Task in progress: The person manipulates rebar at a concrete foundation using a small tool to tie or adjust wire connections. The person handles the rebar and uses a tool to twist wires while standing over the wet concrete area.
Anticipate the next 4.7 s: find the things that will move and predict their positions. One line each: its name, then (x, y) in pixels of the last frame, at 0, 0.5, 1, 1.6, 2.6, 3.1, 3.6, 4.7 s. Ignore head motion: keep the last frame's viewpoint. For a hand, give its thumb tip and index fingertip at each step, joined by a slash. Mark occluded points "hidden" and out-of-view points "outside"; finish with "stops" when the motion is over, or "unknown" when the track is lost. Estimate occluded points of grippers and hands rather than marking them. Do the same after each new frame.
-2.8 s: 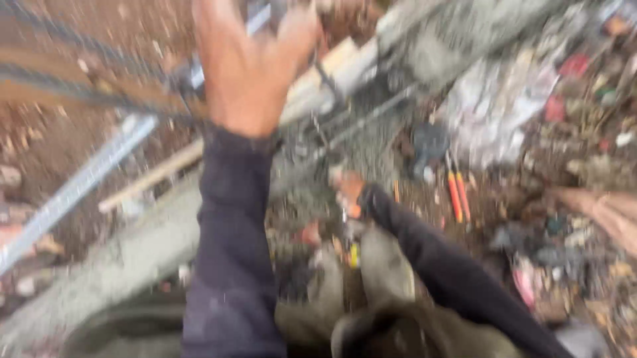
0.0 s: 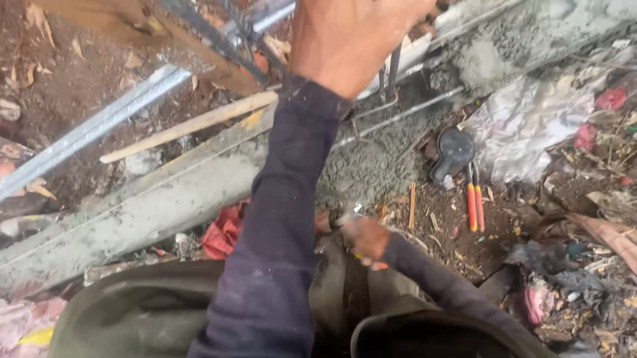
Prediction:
trowel with orange handle: (348, 227) (343, 239) (344, 236) (351, 223) (365, 231) stops
pliers with red and yellow handles: (474, 199) (474, 199) (474, 199) (474, 199) (497, 196) (417, 203) (370, 153) (370, 160)
right hand: (350, 236)/(352, 243) (353, 240)/(343, 240) (352, 242)/(346, 243) (357, 240)/(360, 228) (471, 199)/(489, 192) (408, 217)/(408, 219) (360, 167)/(368, 157) (356, 166)/(360, 166)

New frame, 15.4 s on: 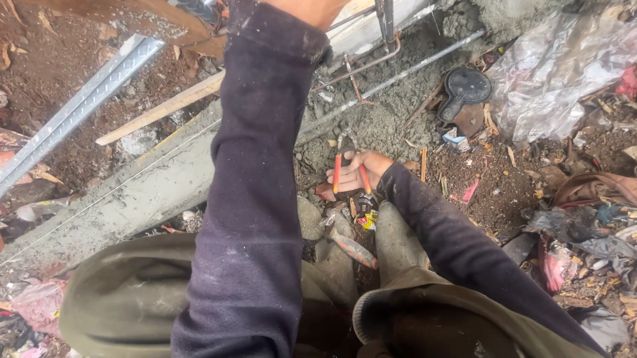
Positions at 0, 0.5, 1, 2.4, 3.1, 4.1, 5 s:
pliers with red and yellow handles: (348, 165) (348, 159) (366, 157) (358, 137) (366, 143) (369, 138) (374, 144)
right hand: (351, 165)/(342, 158) (354, 157)/(347, 155) (373, 129)/(371, 141) (378, 131)/(381, 135) (372, 153)/(379, 153) (381, 140)/(393, 143) (377, 148)/(388, 147)

